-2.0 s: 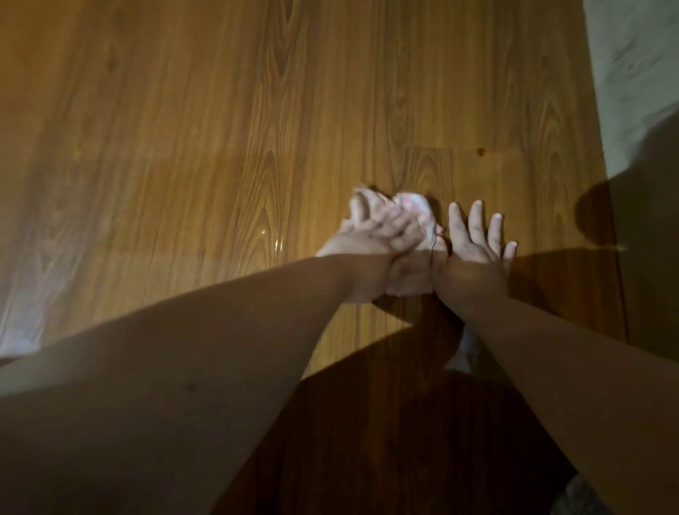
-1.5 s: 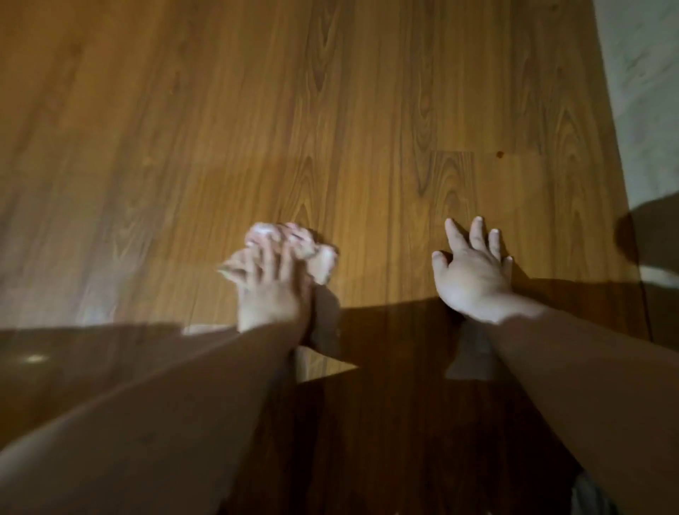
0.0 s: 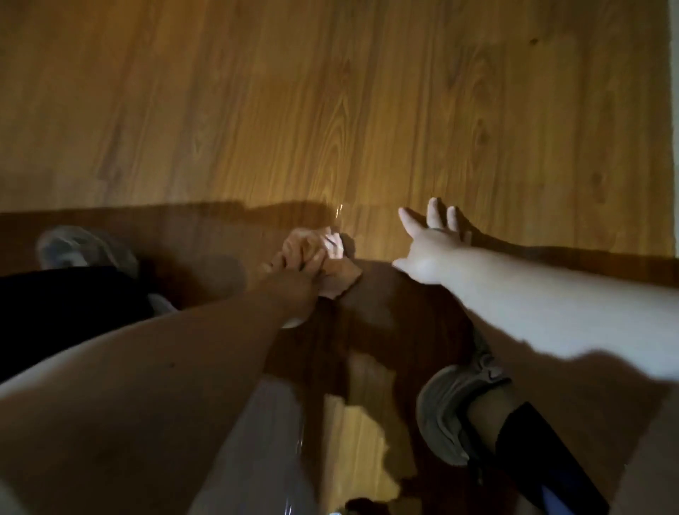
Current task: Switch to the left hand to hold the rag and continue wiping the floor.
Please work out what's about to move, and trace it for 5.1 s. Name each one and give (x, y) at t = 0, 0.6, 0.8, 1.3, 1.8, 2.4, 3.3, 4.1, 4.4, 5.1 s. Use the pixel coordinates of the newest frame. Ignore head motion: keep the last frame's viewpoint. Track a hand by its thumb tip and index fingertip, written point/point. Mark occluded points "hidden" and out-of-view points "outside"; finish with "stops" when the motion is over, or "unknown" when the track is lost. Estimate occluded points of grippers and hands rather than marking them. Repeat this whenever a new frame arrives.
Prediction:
pale pink rag: (317, 261) (261, 205) (162, 184) (162, 158) (199, 136) (176, 103) (225, 123) (224, 84) (255, 102) (196, 94)
left hand: (315, 276)/(321, 245) (260, 223)/(259, 188) (202, 191)/(184, 176) (178, 172)/(164, 149) (203, 157)/(202, 128) (193, 122)/(182, 95) (212, 142)/(227, 116) (237, 99)/(240, 77) (207, 89)/(210, 60) (179, 109)/(171, 83)
right hand: (398, 258)/(400, 205) (338, 202)/(349, 168) (323, 180)/(328, 148) (291, 170)/(297, 140) (273, 170)/(289, 142) (271, 154)/(291, 127) (286, 136)/(308, 106) (287, 125)/(309, 95) (261, 91)/(280, 72) (194, 97)/(188, 80)

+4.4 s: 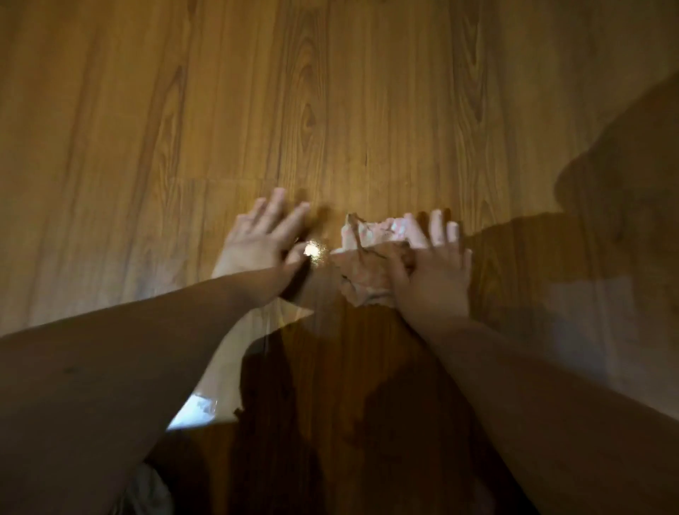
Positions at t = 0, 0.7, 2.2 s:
pale pink rag: (373, 258) (279, 244) (237, 390)
left hand: (301, 241)/(301, 198) (242, 256)/(222, 215) (272, 428)/(279, 382)
right hand: (391, 249)/(405, 217) (280, 251)/(261, 222) (295, 350)/(277, 301)

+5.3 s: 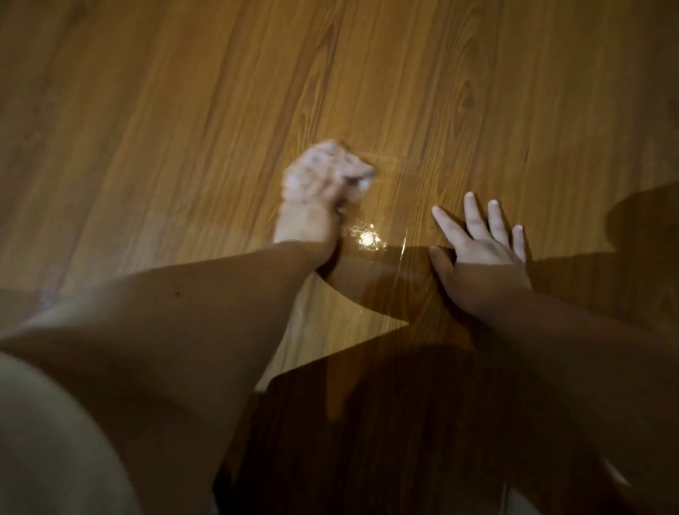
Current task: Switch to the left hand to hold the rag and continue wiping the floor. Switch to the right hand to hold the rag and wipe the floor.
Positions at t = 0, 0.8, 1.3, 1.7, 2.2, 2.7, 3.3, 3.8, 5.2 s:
pale pink rag: (326, 177) (309, 163) (299, 154) (465, 285) (383, 336) (453, 302) (488, 214) (555, 178) outside
right hand: (433, 243)/(436, 205) (499, 240)/(512, 202) (528, 244)/(546, 206) (528, 312)/(533, 251) (551, 424)/(564, 360) (557, 424)/(579, 374) (632, 322)/(652, 280) (627, 273)/(656, 232) outside

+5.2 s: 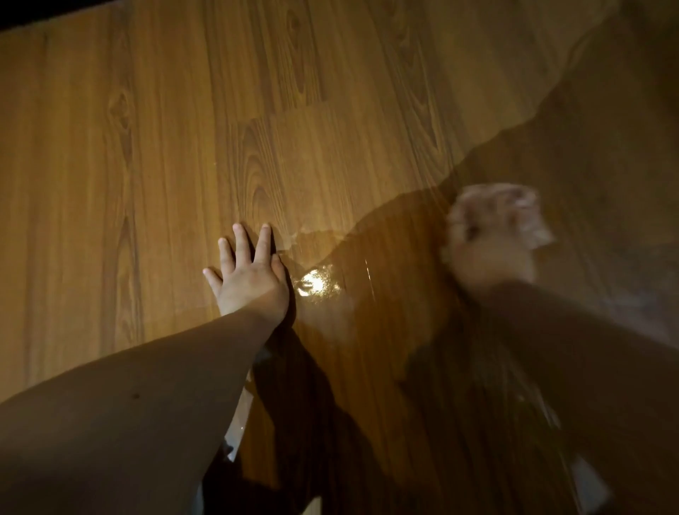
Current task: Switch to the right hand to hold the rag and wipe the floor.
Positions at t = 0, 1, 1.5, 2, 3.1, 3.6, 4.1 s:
pale pink rag: (499, 218) hidden hidden (594, 311) (565, 325) outside outside
left hand: (271, 253)/(261, 221) (271, 254)/(261, 221) (303, 275)/(285, 242) (387, 359)/(368, 312) (437, 397)/(406, 337) (521, 340)/(459, 280) (565, 315)/(502, 257)

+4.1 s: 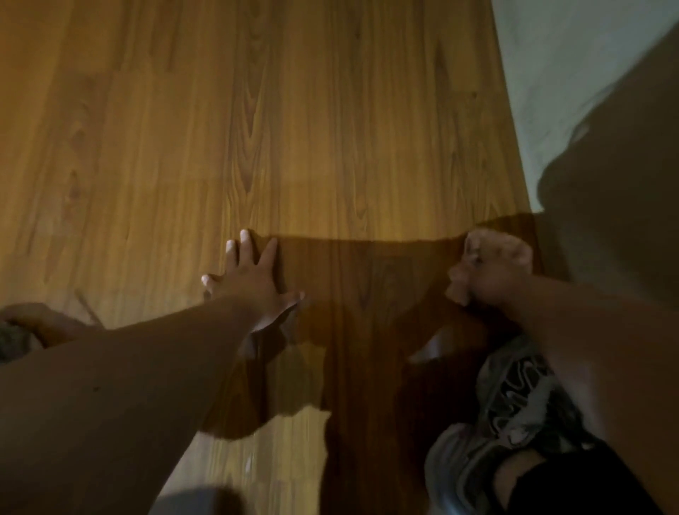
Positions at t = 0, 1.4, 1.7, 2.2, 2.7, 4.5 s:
pale pink rag: (491, 261) (386, 207) (499, 210) (512, 202) (511, 204) (384, 131)
left hand: (306, 287)/(274, 232) (323, 229)/(303, 173) (327, 217)/(306, 164) (328, 231)/(306, 169) (327, 233)/(303, 170) (318, 193)/(285, 133)
right hand: (454, 270)/(470, 247) (375, 236)/(356, 208) (460, 207)/(484, 182) (489, 214)/(504, 182) (488, 207)/(504, 180) (374, 157)/(361, 150)

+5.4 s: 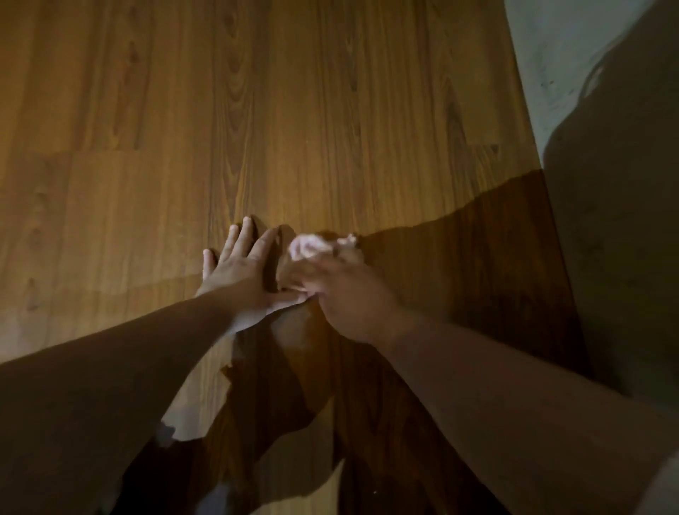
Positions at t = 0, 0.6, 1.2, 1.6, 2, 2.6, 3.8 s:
pale pink rag: (318, 258) (334, 216) (344, 215) (327, 266) (183, 256) (196, 265) (83, 280)
left hand: (307, 290)/(271, 221) (380, 249)/(384, 207) (375, 250)/(384, 212) (356, 295)/(365, 259) (232, 243)/(202, 222) (246, 266)/(237, 239) (127, 279)/(104, 250)
right hand: (320, 297)/(290, 270) (432, 221)/(442, 191) (406, 240)/(433, 206) (403, 241)/(430, 206) (405, 241)/(428, 205) (391, 275)/(403, 235) (294, 338)/(318, 289)

